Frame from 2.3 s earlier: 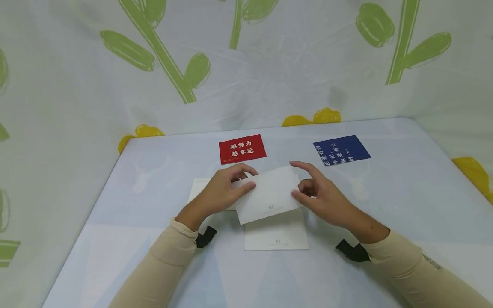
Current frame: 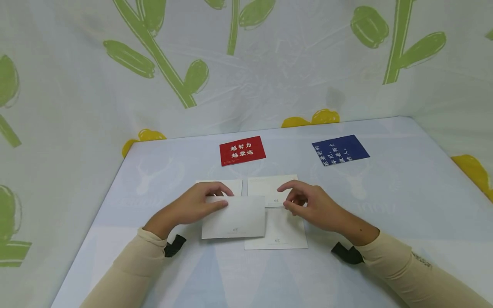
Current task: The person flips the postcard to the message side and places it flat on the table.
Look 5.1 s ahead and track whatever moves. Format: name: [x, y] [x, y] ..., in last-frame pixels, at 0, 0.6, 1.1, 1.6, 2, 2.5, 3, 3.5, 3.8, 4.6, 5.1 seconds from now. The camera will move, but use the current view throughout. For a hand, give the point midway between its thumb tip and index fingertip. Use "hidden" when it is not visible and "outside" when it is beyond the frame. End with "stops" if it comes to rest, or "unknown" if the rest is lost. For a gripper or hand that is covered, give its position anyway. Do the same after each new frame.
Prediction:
white postcard: [234, 217] [217, 225] [208, 230] [208, 231] [207, 230] [207, 230] [212, 230] stops
left hand: [228, 202] [212, 210] [203, 214] [203, 217] [202, 216] [202, 217] [209, 209] [232, 181] [240, 166] [239, 157] [240, 155]
right hand: [280, 200] [281, 203] [298, 184] [312, 176] [307, 178] [296, 176] [297, 191] [297, 198] stops

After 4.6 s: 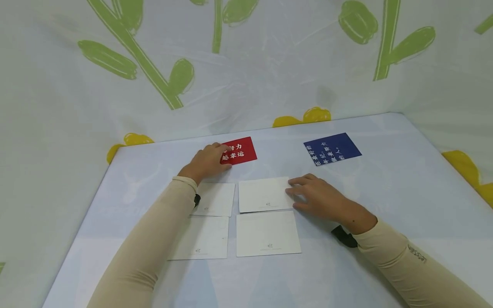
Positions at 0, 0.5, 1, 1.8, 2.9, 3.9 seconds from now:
red postcard with white back: [234, 151] [235, 152] [236, 152] [235, 155] [247, 157] [256, 152]
left hand: [229, 159] [230, 157] [232, 157] [232, 160] [245, 163] [249, 166]
right hand: [289, 200] [289, 200] [289, 200] [265, 161] [267, 163] [279, 160]

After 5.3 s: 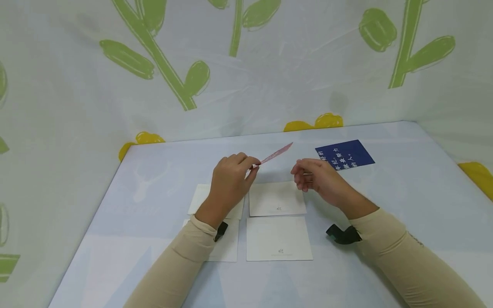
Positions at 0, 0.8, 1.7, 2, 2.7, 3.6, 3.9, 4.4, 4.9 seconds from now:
red postcard with white back: [272, 157] [270, 154] [267, 161] [267, 165] [276, 168] [303, 185] [314, 189] [330, 193] [336, 193]
left hand: [256, 165] [257, 165] [254, 157] [248, 153] [250, 161] [269, 187] stops
right hand: [293, 169] [288, 167] [289, 167] [288, 168] [297, 162] [319, 170] [328, 172] [341, 174] [347, 175]

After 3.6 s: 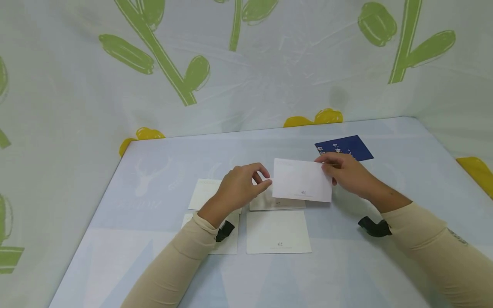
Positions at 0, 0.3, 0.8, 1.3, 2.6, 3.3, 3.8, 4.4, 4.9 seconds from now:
red postcard with white back: [302, 181] [313, 184] [329, 188] [336, 188] stops
left hand: [268, 182] [268, 183] [268, 184] [269, 185] [272, 193] stops
right hand: [318, 165] [327, 168] [340, 170] [346, 170] [345, 175] [344, 162] [338, 157] [332, 156] [332, 157]

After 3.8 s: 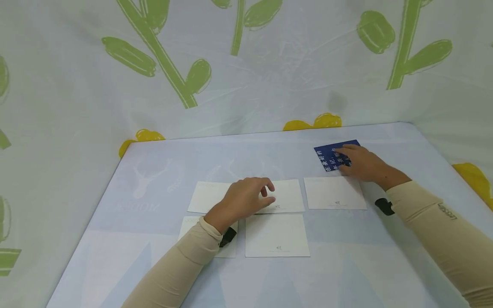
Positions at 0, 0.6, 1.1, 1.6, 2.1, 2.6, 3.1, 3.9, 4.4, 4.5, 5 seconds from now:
blue postcard with white back: [340, 155] [338, 155] [338, 157] [338, 157] [338, 157] [328, 150] [324, 152] [316, 156] [308, 169] [308, 171] [306, 178]
left hand: [272, 197] [272, 197] [272, 198] [272, 197] [272, 197] [272, 197] [273, 196] [274, 189] [280, 191] [282, 192] [283, 195]
right hand: [337, 160] [331, 160] [331, 161] [329, 161] [328, 163] [334, 155] [328, 148] [330, 153] [327, 160] [326, 162] [329, 168]

